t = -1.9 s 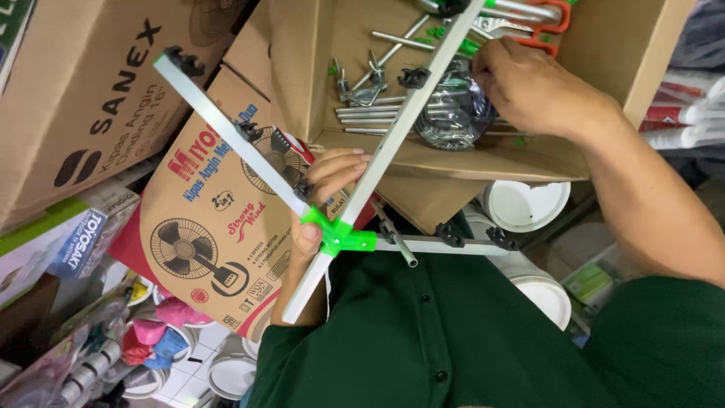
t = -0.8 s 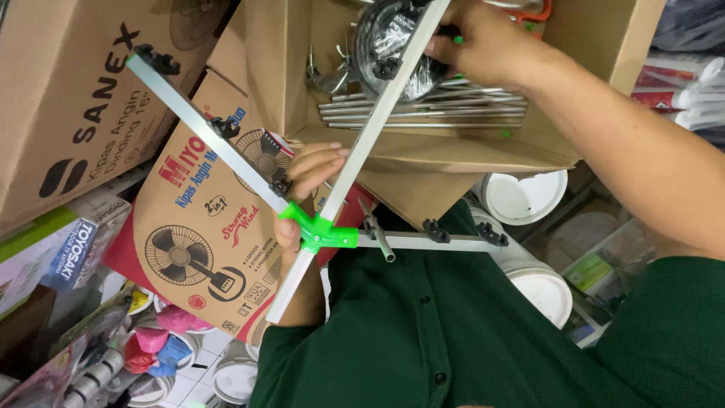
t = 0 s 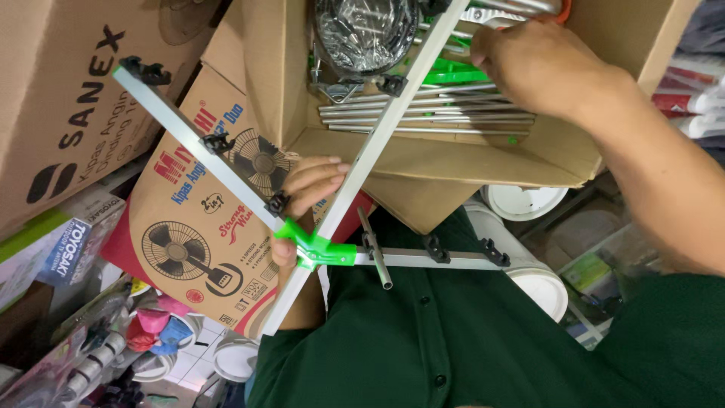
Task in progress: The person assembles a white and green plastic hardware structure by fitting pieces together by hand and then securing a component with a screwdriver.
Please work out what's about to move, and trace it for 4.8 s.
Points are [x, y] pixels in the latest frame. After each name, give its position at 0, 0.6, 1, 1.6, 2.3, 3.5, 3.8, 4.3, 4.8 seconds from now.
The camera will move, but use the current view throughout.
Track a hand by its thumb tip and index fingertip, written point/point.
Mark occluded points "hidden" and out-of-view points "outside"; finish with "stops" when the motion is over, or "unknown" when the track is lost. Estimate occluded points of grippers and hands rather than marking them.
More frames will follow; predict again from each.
right hand: [491, 63]/[481, 55] [496, 65]/[480, 56] [488, 43]/[470, 32] [472, 72]/[485, 60] [465, 80]/[476, 57] unknown

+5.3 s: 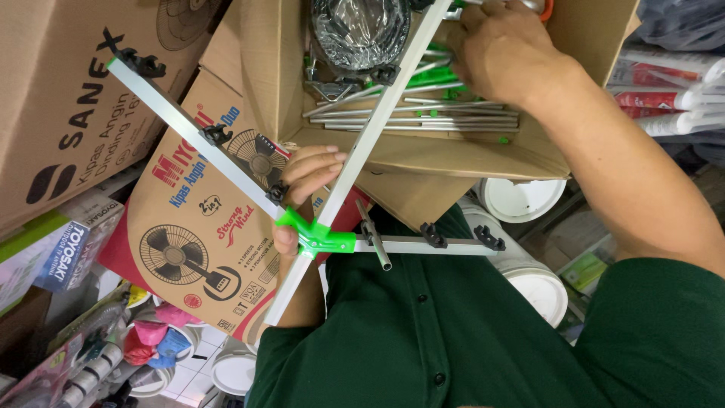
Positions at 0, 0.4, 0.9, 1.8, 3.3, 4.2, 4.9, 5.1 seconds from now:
left hand: [281, 227]/[338, 170] [282, 227]/[340, 170] [273, 226]/[332, 172] [276, 230]/[338, 170] [296, 229]/[346, 170] [300, 229]/[349, 174] [297, 235]/[350, 178] [297, 235]/[350, 177]
right hand: [453, 66]/[446, 35] [458, 101]/[460, 34] [444, 122]/[437, 60] [380, 141]/[366, 130] [361, 145]/[366, 129] [367, 146]/[367, 131] [372, 145]/[364, 137] [371, 145]/[353, 136]

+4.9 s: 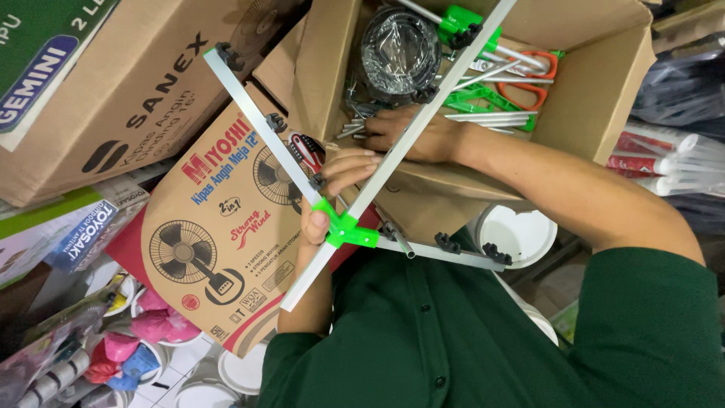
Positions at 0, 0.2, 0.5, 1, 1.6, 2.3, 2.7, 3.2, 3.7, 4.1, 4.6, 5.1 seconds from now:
white antenna frame with green joint: [342, 229] [342, 230] [340, 228] [339, 228] [339, 227] [336, 226] [330, 232] [340, 239] [360, 234] [369, 234] [387, 239] [435, 263]
left hand: [321, 211]/[372, 171] [321, 211]/[371, 171] [318, 211]/[369, 171] [317, 212]/[369, 170] [313, 211]/[368, 171] [313, 208]/[364, 166] [304, 213]/[355, 172] [310, 215]/[365, 168] [335, 217]/[376, 172] [346, 218]/[381, 173] [359, 226]/[397, 199] [433, 273]/[450, 238]
right hand: [386, 156]/[379, 150] [385, 156]/[369, 148] [386, 156]/[375, 149] [378, 158]/[372, 145] [380, 156]/[371, 144] [376, 149]/[376, 143] [372, 145]/[373, 137] [385, 138]/[378, 128] [439, 104]/[438, 111] [440, 94]/[425, 92] [514, 94]/[507, 92] [703, 257]/[697, 251]

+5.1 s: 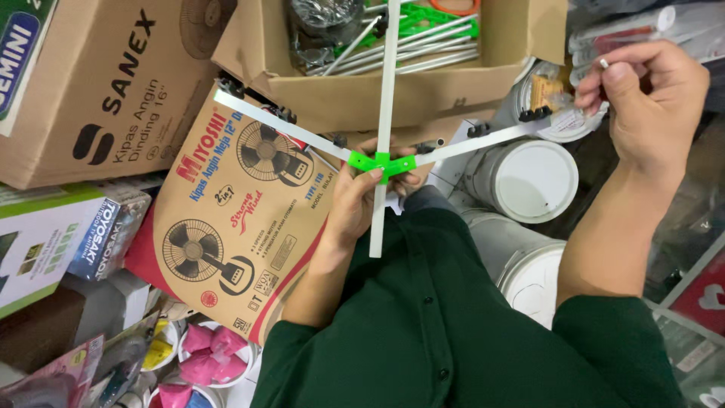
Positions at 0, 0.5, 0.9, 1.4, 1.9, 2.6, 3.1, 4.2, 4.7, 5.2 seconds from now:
white antenna frame with green joint: [382, 165] [443, 169] [429, 173] [435, 170] [446, 171] [444, 172] [443, 170] [440, 173] [433, 179] [427, 182]
left hand: [378, 170]/[391, 143] [445, 180]/[436, 145] [422, 179]/[417, 160] [412, 169]/[424, 158] [415, 171]/[426, 167] [419, 171]/[422, 171] [422, 168]/[420, 169] [422, 175]/[419, 173] [409, 172]/[412, 170] [403, 169]/[407, 170]
right hand: [612, 63]/[609, 64] [520, 166]/[520, 158] [431, 176]/[425, 167] [422, 174]/[416, 167] [447, 177]/[440, 169] [419, 177]/[434, 179] [423, 183]/[425, 176] [426, 179]/[429, 176] [427, 182]/[422, 176] [413, 182]/[408, 172]

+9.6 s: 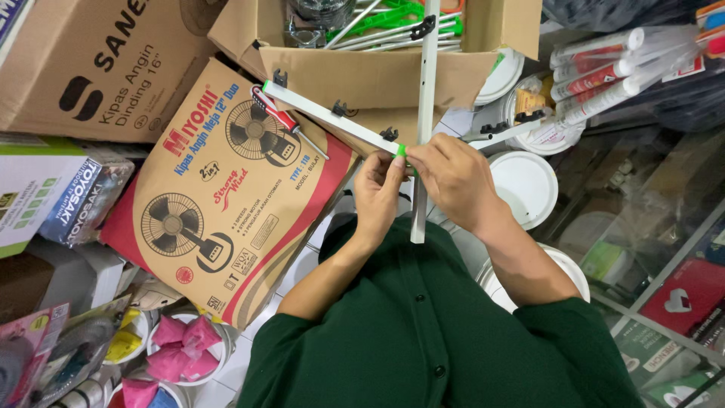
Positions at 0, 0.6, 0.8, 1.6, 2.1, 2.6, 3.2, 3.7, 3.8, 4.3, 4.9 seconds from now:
white antenna frame with green joint: [421, 160] [425, 161] [421, 162] [473, 151] [508, 144] [529, 140] [537, 152] [512, 178] [510, 181] [503, 187] [488, 174]
left hand: [400, 159]/[402, 158] [402, 163]/[404, 164] [401, 163]/[403, 161] [463, 160]/[460, 137] [503, 153]/[497, 132] [507, 164]/[526, 124] [539, 174]/[547, 141] [519, 184]/[533, 166] [514, 189]/[528, 172] [507, 196]/[520, 178] [484, 185]/[505, 159]
right hand: [412, 161]/[410, 152] [414, 159]/[417, 154] [412, 160]/[413, 152] [493, 140]/[494, 136] [534, 130]/[534, 130] [557, 124]/[554, 125] [566, 143]/[560, 146] [540, 165]/[535, 159] [540, 169]/[530, 161] [532, 174]/[515, 179] [517, 175]/[508, 164]

